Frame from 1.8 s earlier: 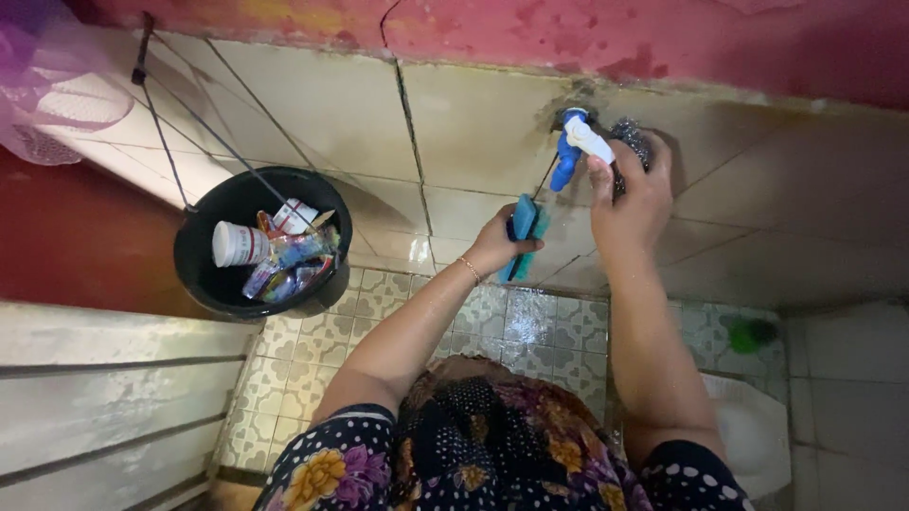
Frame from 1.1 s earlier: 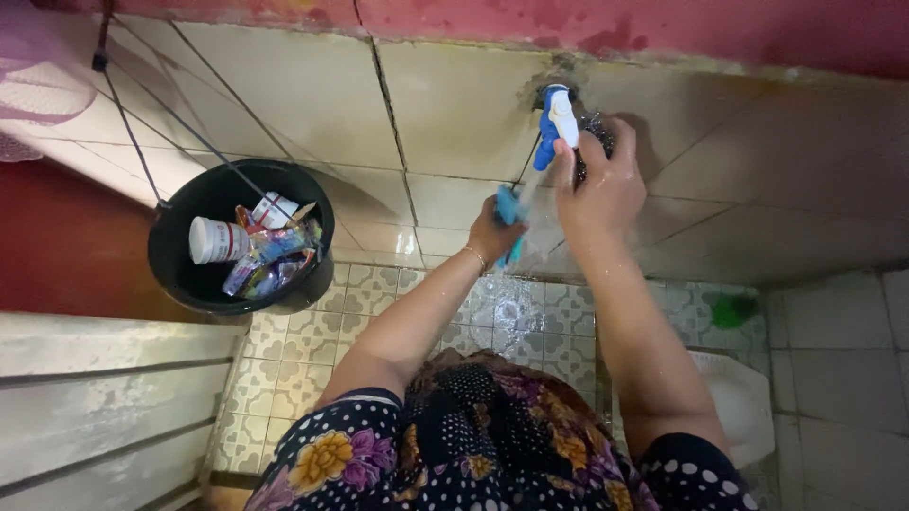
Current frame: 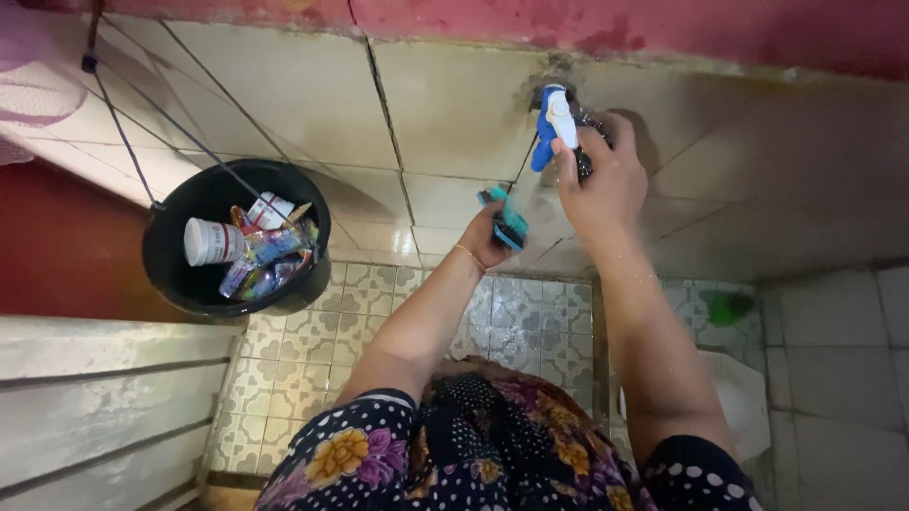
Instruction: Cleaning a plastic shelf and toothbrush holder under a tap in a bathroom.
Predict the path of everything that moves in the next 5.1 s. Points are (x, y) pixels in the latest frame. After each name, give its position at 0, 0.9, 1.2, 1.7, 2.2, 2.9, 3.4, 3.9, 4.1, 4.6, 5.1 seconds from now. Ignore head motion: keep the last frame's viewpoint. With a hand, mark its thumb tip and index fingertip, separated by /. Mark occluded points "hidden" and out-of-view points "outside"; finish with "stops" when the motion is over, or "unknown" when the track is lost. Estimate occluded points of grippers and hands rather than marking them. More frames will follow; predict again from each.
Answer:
blue scrub brush with teal bristles: (506, 217) (429, 218) (308, 259) outside outside hidden hidden hidden hidden outside outside
steel wool scourer: (589, 142) (537, 241) (481, 249) (376, 289) (246, 304) (137, 210) (108, 183) (89, 137) (104, 133) (138, 151) (132, 152)
white tap handle: (561, 119) (574, 138) (574, 138) (574, 138) hidden hidden hidden hidden hidden hidden hidden
left hand: (501, 198)/(510, 210) (453, 202)/(440, 184) (400, 235)/(361, 201) (277, 274)/(262, 258) (77, 290)/(61, 269) outside outside outside outside outside outside
right hand: (556, 147)/(572, 135) (518, 226)/(527, 217) (459, 241)/(465, 231) (352, 287)/(359, 271) (226, 317)/(223, 303) (107, 221)/(104, 204) (79, 188)/(76, 171) (59, 142)/(50, 121) (81, 142)/(75, 121) (110, 158)/(114, 139) (112, 161)/(109, 141)

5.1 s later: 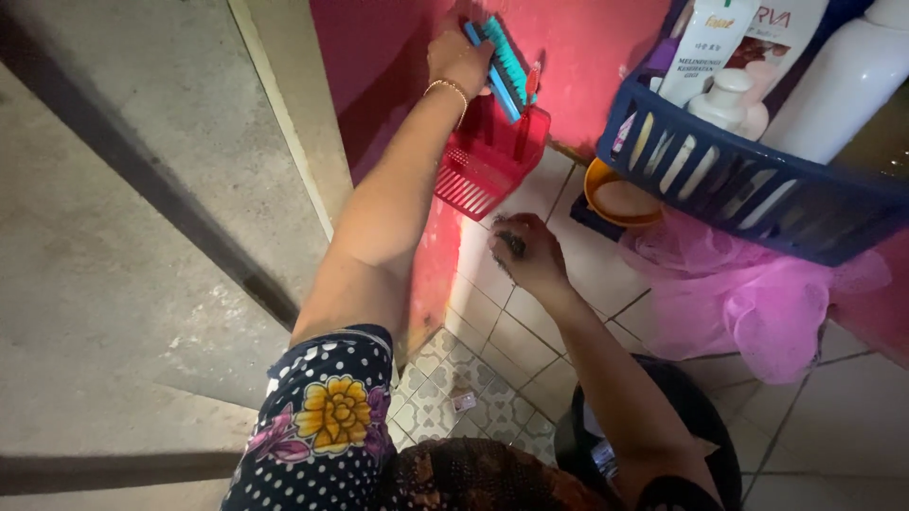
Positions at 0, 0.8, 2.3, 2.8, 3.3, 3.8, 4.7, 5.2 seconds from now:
blue scrub brush with teal bristles: (501, 68) (478, 75) (488, 68) (465, 69) (465, 69) hidden hidden hidden
steel wool scourer: (508, 243) (494, 189) (508, 185) (511, 208) (498, 283) (475, 331) (501, 360) (586, 368)
white plastic jar with red stripe: (596, 395) (596, 395) (596, 395) (596, 395) (596, 395) (596, 395) (410, 315) (503, 329)
left hand: (490, 42)/(465, 23) (478, 63)/(444, 37) (468, 98)/(462, 77) (463, 133)/(461, 114) (405, 190)/(420, 173) (373, 279)/(388, 271) (409, 308)/(419, 283) (493, 358)/(479, 284)
right hand: (493, 243)/(495, 230) (481, 163)/(511, 125) (496, 167)/(514, 137) (498, 194)/(513, 165) (486, 276)/(491, 243) (464, 318)/(478, 290) (492, 345)/(501, 318) (585, 348)/(578, 344)

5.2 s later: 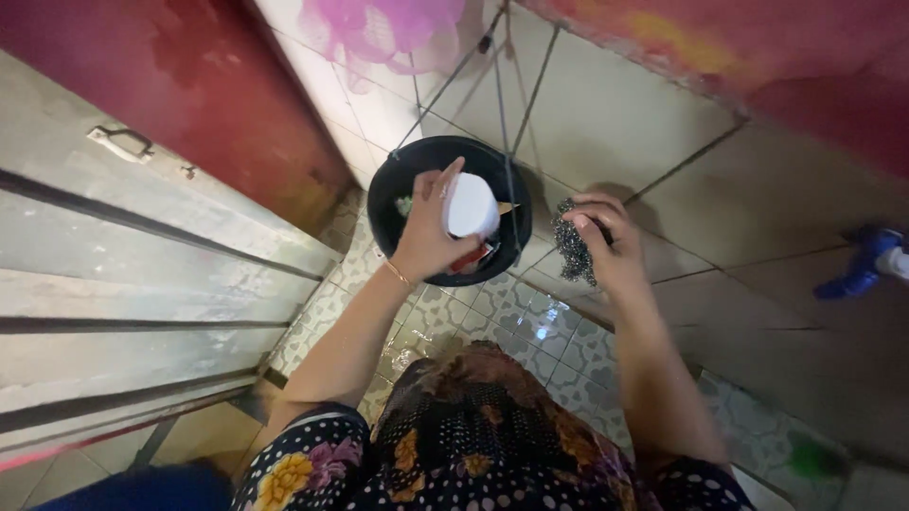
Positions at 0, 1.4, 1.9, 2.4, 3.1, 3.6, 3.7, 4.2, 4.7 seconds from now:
steel wool scourer: (577, 241) (815, 278) (692, 268) (737, 295) (690, 268) (727, 260) (709, 277) (713, 257) (688, 266)
white tap handle: (896, 264) (855, 230) (872, 227) stops
white plastic jar with red stripe: (470, 209) (678, 285) (666, 288) (681, 278) (666, 289) (696, 289) (680, 284) (682, 290) (668, 278)
left hand: (480, 238)/(459, 161) (644, 248)/(672, 265) (645, 253)/(673, 264) (651, 237)/(686, 256) (655, 239)/(675, 255) (666, 247)/(696, 270) (662, 244)/(684, 265) (650, 252)/(676, 268) (647, 240)/(669, 255)
right hand: (576, 220)/(569, 217) (863, 270)/(895, 262) (678, 262)/(685, 245) (709, 287)/(751, 273) (670, 268)/(710, 248) (704, 263)/(718, 251) (700, 271)/(741, 244) (693, 251)/(724, 236) (681, 253)/(715, 239)

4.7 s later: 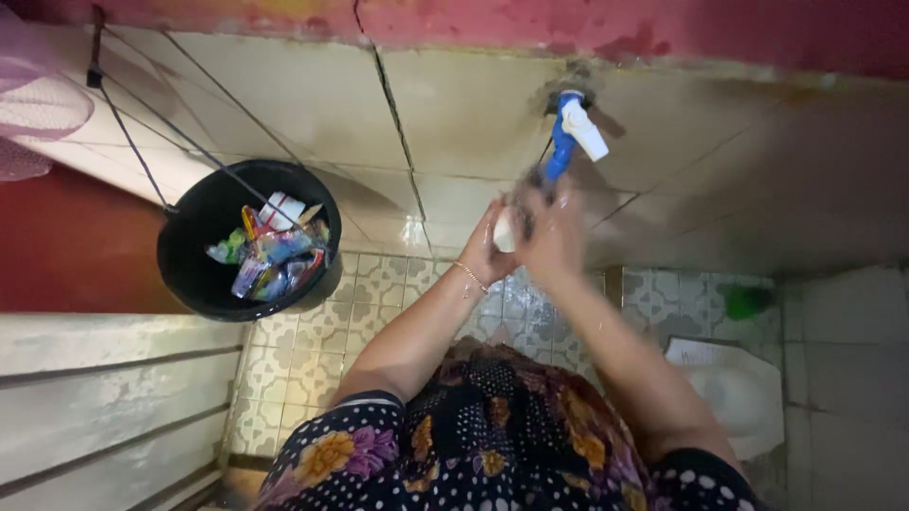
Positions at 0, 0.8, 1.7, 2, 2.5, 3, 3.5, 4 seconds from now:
steel wool scourer: (528, 210) (523, 215) (560, 192) (544, 203) (563, 206) (544, 208) (621, 146) (567, 217)
white plastic jar with red stripe: (507, 229) (504, 221) (525, 228) (518, 237) (518, 231) (513, 225) (518, 227) (488, 217)
left hand: (497, 198)/(519, 205) (495, 203)/(515, 205) (505, 196)/(535, 205) (508, 201)/(532, 209) (500, 203)/(523, 203) (504, 193)/(517, 207) (495, 198)/(526, 206) (459, 201)/(487, 200)
right hand: (518, 201)/(540, 178) (516, 216)/(518, 200) (541, 194)/(553, 179) (529, 202)/(540, 179) (538, 212)/(548, 184) (525, 227)/(527, 192) (569, 157)/(597, 140) (546, 198)/(562, 187)

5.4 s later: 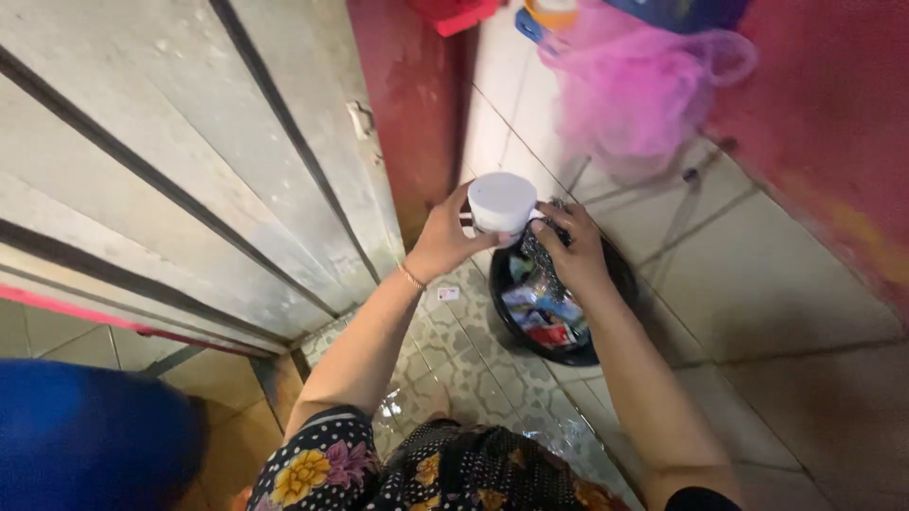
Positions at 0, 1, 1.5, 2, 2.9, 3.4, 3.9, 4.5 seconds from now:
steel wool scourer: (547, 244) (528, 91) (546, 115) (537, 136) (547, 219) (554, 253) (589, 271) (658, 292)
white plastic jar with red stripe: (501, 206) outside outside outside hidden hidden hidden hidden
white plastic jar with red stripe: (542, 235) (542, 235) (542, 235) (542, 235) (542, 235) (542, 235) (552, 218) (544, 250)
left hand: (507, 240)/(485, 181) outside (522, 9)/outside (510, 55)/(473, 5) (502, 224)/(506, 211) (538, 244)/(545, 214) (548, 234)/(562, 196) (535, 215)/(557, 235)
right hand: (534, 227)/(538, 209) (517, 62)/(543, 20) (537, 84)/(560, 52) (528, 109)/(549, 78) (538, 199)/(547, 172) (544, 240)/(552, 212) (579, 252)/(589, 228) (657, 278)/(660, 265)

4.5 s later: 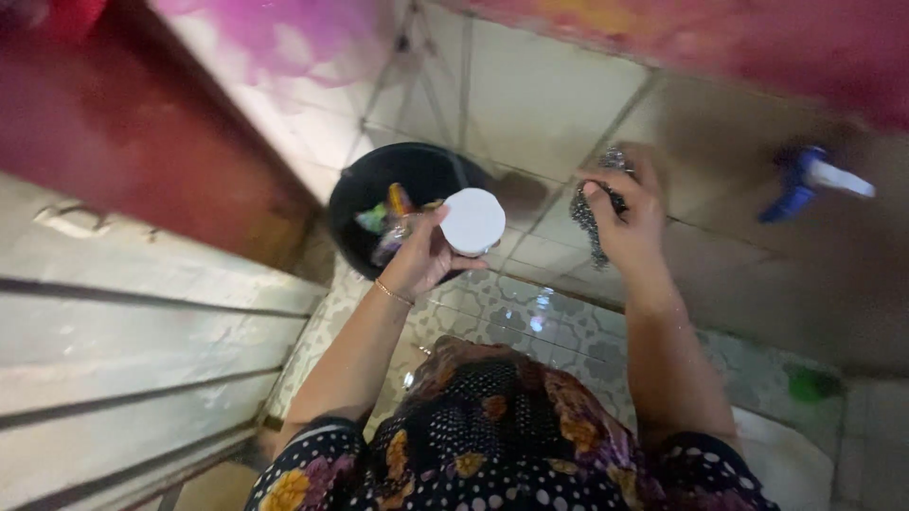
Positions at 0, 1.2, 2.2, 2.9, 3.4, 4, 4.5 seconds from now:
steel wool scourer: (598, 206) (807, 206) (652, 239) (724, 247) (647, 247) (650, 243) (632, 255)
white tap handle: (841, 179) (769, 155) (776, 180) stops
white plastic jar with red stripe: (472, 223) (651, 241) (616, 240) (640, 250) (614, 251) (610, 243) (617, 223)
left hand: (440, 206)/(473, 204) (630, 215)/(657, 221) (624, 227)/(643, 239) (625, 211)/(648, 231) (605, 226)/(618, 254) (609, 222)/(630, 231) (613, 206)/(629, 216)
right hand: (589, 192)/(583, 178) (745, 154)/(778, 173) (618, 248)/(635, 229) (726, 220)/(761, 216) (624, 255)/(652, 220) (639, 238)/(692, 218) (603, 269)/(654, 229)

